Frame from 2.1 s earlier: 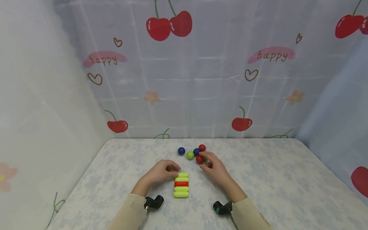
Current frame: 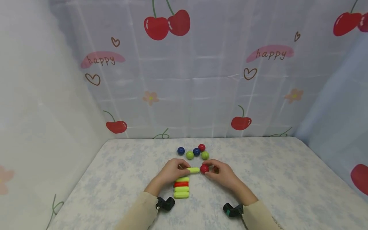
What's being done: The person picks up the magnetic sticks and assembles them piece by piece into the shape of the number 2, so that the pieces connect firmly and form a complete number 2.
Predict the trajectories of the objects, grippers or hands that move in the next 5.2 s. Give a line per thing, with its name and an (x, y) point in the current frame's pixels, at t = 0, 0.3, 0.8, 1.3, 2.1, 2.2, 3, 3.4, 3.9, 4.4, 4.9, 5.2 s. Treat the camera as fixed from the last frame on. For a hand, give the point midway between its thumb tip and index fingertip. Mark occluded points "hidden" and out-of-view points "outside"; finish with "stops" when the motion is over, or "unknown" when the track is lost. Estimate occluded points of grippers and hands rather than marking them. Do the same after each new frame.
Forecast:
blue magnetic ball: (181, 151) (181, 151) (181, 151) (181, 151) (181, 151) (180, 152) (182, 159) (184, 165) stops
left hand: (192, 170) (192, 170) (192, 170) (188, 163) (185, 151) (185, 152) (184, 159) (186, 165) stops

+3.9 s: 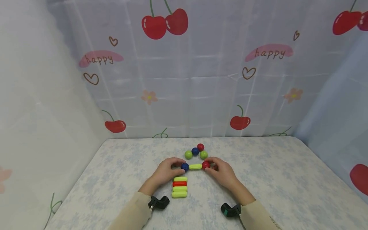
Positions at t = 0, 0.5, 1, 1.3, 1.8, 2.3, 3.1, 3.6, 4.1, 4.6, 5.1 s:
yellow-green magnetic stick: (181, 179) (181, 179) (181, 179) (181, 179) (181, 179) (181, 179) (182, 180) (182, 180) (184, 178) (199, 174) (210, 171)
right hand: (207, 165) (206, 164) (206, 164) (203, 161) (188, 176) (187, 180) (189, 181) (188, 181) (190, 179) (204, 177) (215, 175)

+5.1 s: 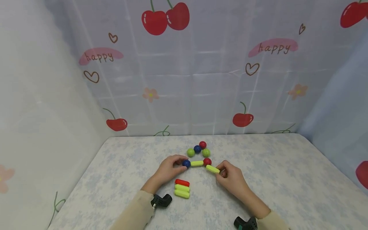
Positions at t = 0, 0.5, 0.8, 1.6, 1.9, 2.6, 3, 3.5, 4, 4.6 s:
yellow-green magnetic stick: (197, 164) (197, 164) (197, 164) (197, 164) (197, 164) (197, 163) (193, 163) (187, 163) stops
red magnetic ball: (207, 162) (207, 162) (207, 162) (207, 162) (207, 162) (207, 162) (203, 162) (198, 162) stops
blue magnetic ball: (187, 164) (186, 164) (187, 164) (187, 164) (186, 164) (186, 163) (182, 163) (177, 162) (178, 164) hidden
yellow-green magnetic stick: (213, 169) (215, 168) (214, 168) (209, 171) (209, 172) (208, 173) (204, 173) (198, 173) stops
left hand: (189, 163) (189, 163) (189, 163) (189, 163) (189, 163) (189, 163) (185, 162) (182, 160) (191, 162) (191, 162)
right hand: (218, 173) (220, 171) (218, 171) (211, 174) (211, 174) (212, 171) (213, 172) (213, 171) (213, 170) (209, 152)

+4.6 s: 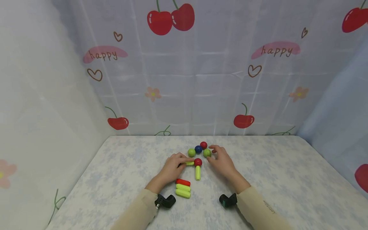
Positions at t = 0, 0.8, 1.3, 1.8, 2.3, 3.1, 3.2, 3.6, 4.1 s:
yellow-green magnetic stick: (189, 164) (189, 164) (189, 164) (189, 164) (189, 164) (188, 163) (189, 163) (193, 161) (198, 158)
red magnetic ball: (198, 162) (198, 162) (198, 162) (198, 162) (198, 162) (198, 161) (199, 162) (203, 160) (208, 158)
blue magnetic ball: hidden hidden hidden hidden hidden (180, 163) (180, 163) (182, 160) (188, 159)
yellow-green magnetic stick: (198, 172) (198, 172) (198, 172) (198, 172) (199, 170) (199, 169) (200, 169) (204, 168) (209, 166)
green magnetic ball: (207, 153) (210, 165) (206, 175) (202, 179) (201, 179) (201, 181) (202, 181) (206, 180) (211, 176)
left hand: (192, 162) (192, 162) (193, 161) (192, 160) (193, 161) (191, 160) (190, 159) (189, 158) (185, 155)
right hand: (209, 153) (211, 165) (207, 176) (203, 179) (202, 179) (200, 181) (201, 181) (205, 179) (210, 177)

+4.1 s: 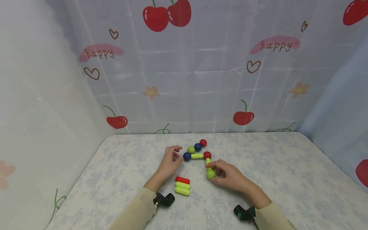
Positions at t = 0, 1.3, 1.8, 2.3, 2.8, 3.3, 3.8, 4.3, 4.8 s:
red magnetic stick: (182, 180) (184, 179) (184, 176) (185, 175) (186, 170) (194, 171) (199, 173) stops
left hand: (184, 153) (185, 176) (184, 177) (186, 175) (187, 171) (195, 172) (199, 174) stops

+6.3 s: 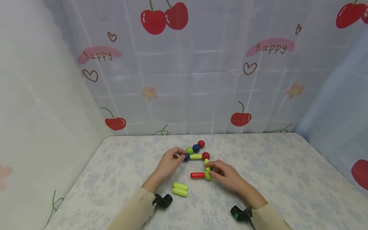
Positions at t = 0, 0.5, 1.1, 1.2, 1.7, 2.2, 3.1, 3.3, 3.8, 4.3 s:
green magnetic ball: (189, 150) (189, 150) (189, 151) (188, 151) (182, 148) (183, 161) (186, 176) stops
left hand: (187, 154) (191, 147) (193, 150) (193, 150) (184, 145) (186, 160) (190, 176) stops

